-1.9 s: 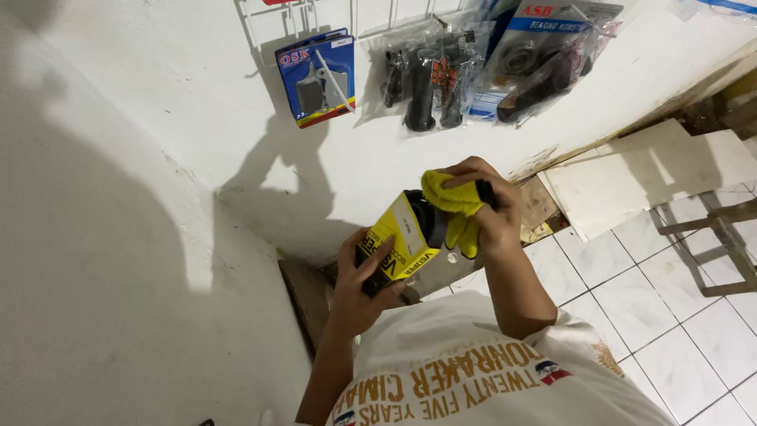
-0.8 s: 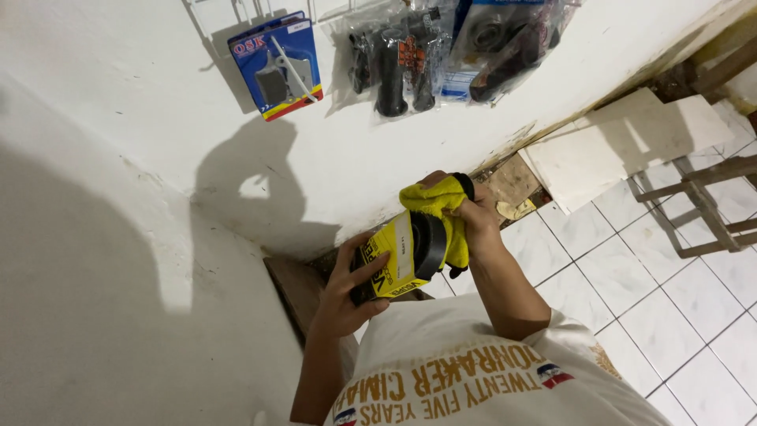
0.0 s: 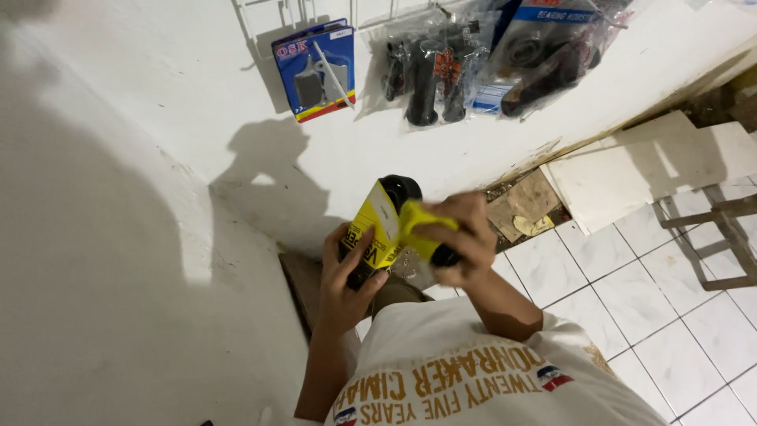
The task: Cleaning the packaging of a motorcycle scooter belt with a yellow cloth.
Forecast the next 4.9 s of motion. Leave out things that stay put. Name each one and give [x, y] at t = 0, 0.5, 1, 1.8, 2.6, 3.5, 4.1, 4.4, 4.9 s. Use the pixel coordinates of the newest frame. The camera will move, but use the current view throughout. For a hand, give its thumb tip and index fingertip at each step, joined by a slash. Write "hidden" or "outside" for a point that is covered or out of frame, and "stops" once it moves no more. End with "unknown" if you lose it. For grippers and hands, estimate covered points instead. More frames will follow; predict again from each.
scooter belt in yellow and black sleeve: [378, 231] [390, 255] [381, 241] [428, 274] [412, 256] [391, 247] [396, 244] [382, 231] [397, 240]
yellow cloth with black trim: [426, 232] [430, 203] [439, 201] [438, 209] [465, 215] [453, 219] [450, 202] [416, 241] [430, 224]
left hand: [384, 272]/[368, 231] [386, 303]/[380, 257] [386, 286]/[370, 240] [420, 323]/[419, 275] [414, 304]/[404, 261] [401, 292]/[381, 253] [398, 289]/[385, 244] [389, 274]/[368, 231] [415, 303]/[384, 232]
right hand: [425, 255]/[420, 228] [438, 202]/[419, 191] [451, 207]/[431, 187] [453, 217]/[434, 210] [480, 231]/[459, 202] [461, 231]/[451, 205] [467, 209]/[444, 188] [420, 261]/[403, 234] [435, 247]/[422, 217]

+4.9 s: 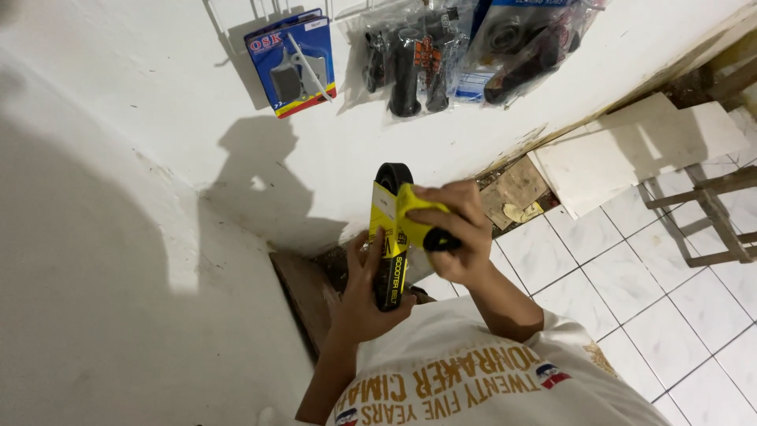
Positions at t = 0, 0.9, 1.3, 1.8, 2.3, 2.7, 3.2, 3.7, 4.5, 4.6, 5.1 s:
scooter belt in yellow and black sleeve: [390, 237] [366, 224] [383, 236] [381, 233] [387, 234] [391, 232] [400, 239] [389, 232] [359, 218] [372, 224] [377, 223]
yellow cloth with black trim: [422, 220] [392, 290] [423, 212] [419, 207] [411, 259] [414, 258] [440, 211] [414, 230] [382, 290] [397, 246] [395, 302]
left hand: [411, 299]/[377, 229] [403, 281]/[350, 222] [400, 296]/[373, 229] [397, 292]/[371, 226] [401, 297]/[374, 230] [409, 294]/[375, 226] [415, 299]/[388, 231] [410, 297]/[375, 226] [385, 264]/[343, 219] [390, 273]/[357, 221] [379, 259]/[359, 221]
right hand: [429, 243]/[415, 213] [393, 311]/[383, 290] [424, 233]/[419, 206] [422, 223]/[414, 198] [418, 286]/[397, 257] [425, 285]/[402, 258] [439, 231]/[436, 201] [418, 260]/[403, 228] [381, 310]/[373, 296] [399, 276]/[386, 246] [389, 317]/[385, 304]

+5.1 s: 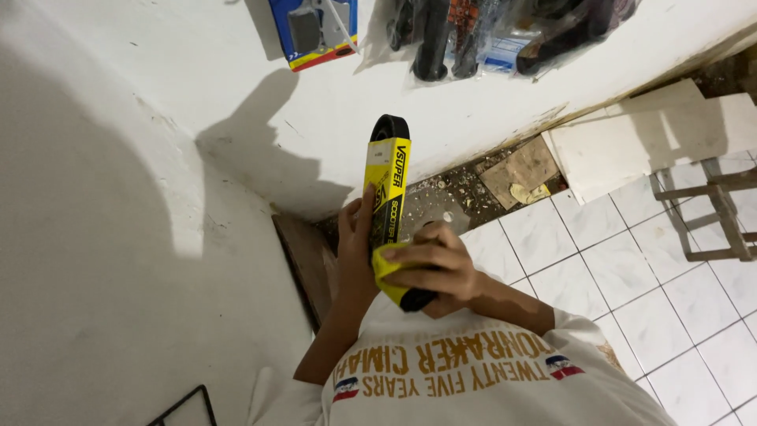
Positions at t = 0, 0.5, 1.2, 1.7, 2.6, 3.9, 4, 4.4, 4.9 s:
scooter belt in yellow and black sleeve: [386, 193] [406, 199] [392, 194] [392, 195] [379, 192] [399, 197] [408, 203] [406, 201] [427, 224]
yellow cloth with black trim: [400, 276] [417, 244] [395, 281] [409, 233] [388, 276] [403, 273] [429, 240] [407, 284] [484, 155]
left hand: [384, 231]/[367, 190] [408, 245]/[389, 196] [380, 227]/[376, 187] [392, 249]/[377, 192] [381, 232]/[362, 186] [398, 236]/[383, 190] [408, 256]/[393, 199] [397, 243]/[389, 199] [413, 261]/[414, 220]
right hand: [392, 291]/[389, 277] [431, 267]/[412, 232] [395, 294]/[385, 285] [406, 248]/[398, 228] [384, 289]/[379, 275] [400, 292]/[394, 268] [424, 267]/[417, 235] [413, 304]/[399, 281] [492, 150]/[476, 137]

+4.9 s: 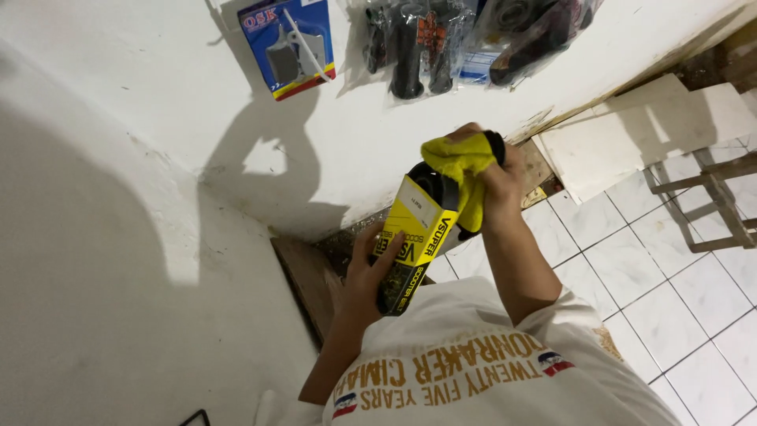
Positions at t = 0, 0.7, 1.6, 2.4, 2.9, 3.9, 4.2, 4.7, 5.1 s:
scooter belt in yellow and black sleeve: [416, 237] [423, 239] [423, 242] [428, 240] [414, 228] [389, 211] [401, 218] [393, 213] [416, 232]
yellow cloth with black trim: [462, 167] [464, 158] [470, 161] [462, 166] [470, 185] [396, 279] [426, 216] [393, 291] [460, 197]
left hand: [406, 274]/[402, 233] [403, 277]/[404, 233] [402, 280]/[409, 240] [406, 284]/[413, 234] [407, 270]/[400, 219] [396, 254]/[371, 208] [394, 259]/[387, 211] [393, 250]/[376, 211] [422, 279]/[405, 223]
right hand: [470, 162]/[454, 150] [476, 159]/[455, 142] [483, 156]/[467, 141] [479, 168]/[455, 149] [486, 203]/[470, 168] [401, 299]/[390, 273] [429, 250]/[423, 208] [393, 305]/[385, 283] [461, 214]/[462, 180]

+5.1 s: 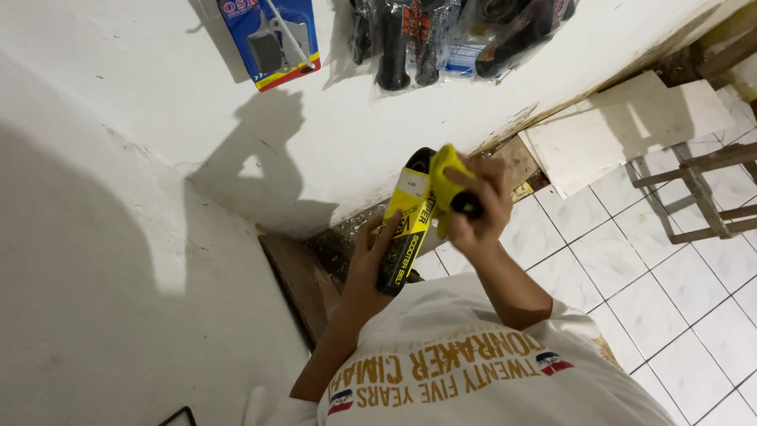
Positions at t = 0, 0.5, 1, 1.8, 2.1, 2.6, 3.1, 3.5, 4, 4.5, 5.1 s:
scooter belt in yellow and black sleeve: [408, 222] [418, 230] [421, 240] [415, 233] [394, 215] [388, 215] [393, 210] [391, 213] [395, 220] [393, 218] [404, 225]
yellow cloth with black trim: [452, 186] [476, 178] [464, 164] [475, 172] [448, 192] [413, 199] [409, 239] [393, 258] [419, 192] [410, 215] [450, 187]
left hand: [414, 270]/[396, 213] [408, 277]/[406, 224] [406, 276]/[410, 233] [399, 273]/[400, 222] [401, 269]/[385, 205] [384, 258]/[373, 207] [386, 256]/[377, 206] [406, 258]/[405, 230] [416, 282]/[413, 264] [417, 290]/[410, 257] [420, 307]/[417, 258]
right hand: [454, 203]/[454, 169] [484, 178]/[472, 158] [471, 159]/[458, 148] [483, 174]/[472, 150] [463, 202]/[451, 171] [415, 221]/[416, 198] [422, 274]/[410, 245] [389, 287]/[378, 260] [424, 211]/[422, 171] [426, 235]/[421, 201] [455, 192]/[448, 170]

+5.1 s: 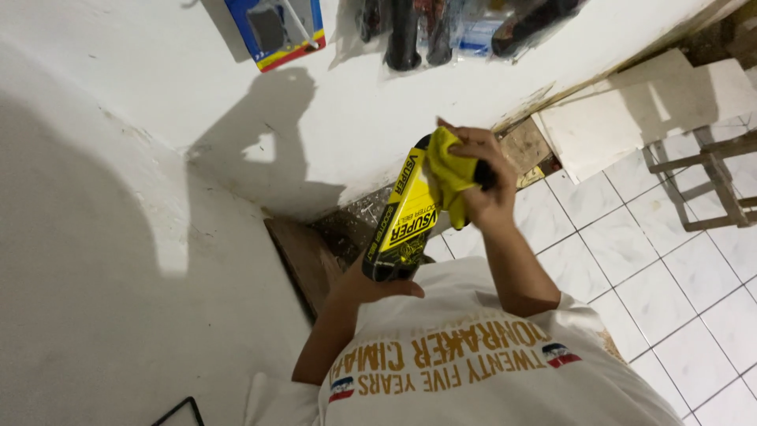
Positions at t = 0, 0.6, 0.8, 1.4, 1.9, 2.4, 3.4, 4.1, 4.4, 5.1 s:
scooter belt in yellow and black sleeve: [406, 211] [423, 222] [414, 211] [401, 207] [402, 206] [379, 197] [382, 206] [385, 206] stops
yellow cloth with black trim: [454, 172] [463, 175] [454, 169] [426, 168] [417, 166] [374, 233] [377, 198] [387, 203] [386, 214] [388, 215]
left hand: [420, 294]/[419, 245] [340, 249]/[436, 237] [354, 225]/[427, 218] [358, 223]/[414, 225] [370, 226]/[399, 223] [347, 228]/[375, 215] [368, 241]/[382, 234] [366, 237]/[378, 215] [366, 236]/[381, 217] [362, 239]/[385, 218]
right hand: [459, 177]/[453, 154] [460, 178]/[455, 156] [463, 175]/[448, 149] [435, 190]/[418, 156] [417, 189]/[418, 151] [370, 245]/[361, 229] [360, 243]/[362, 209] [381, 225]/[378, 195] [395, 232]/[389, 200] [401, 247]/[388, 205]

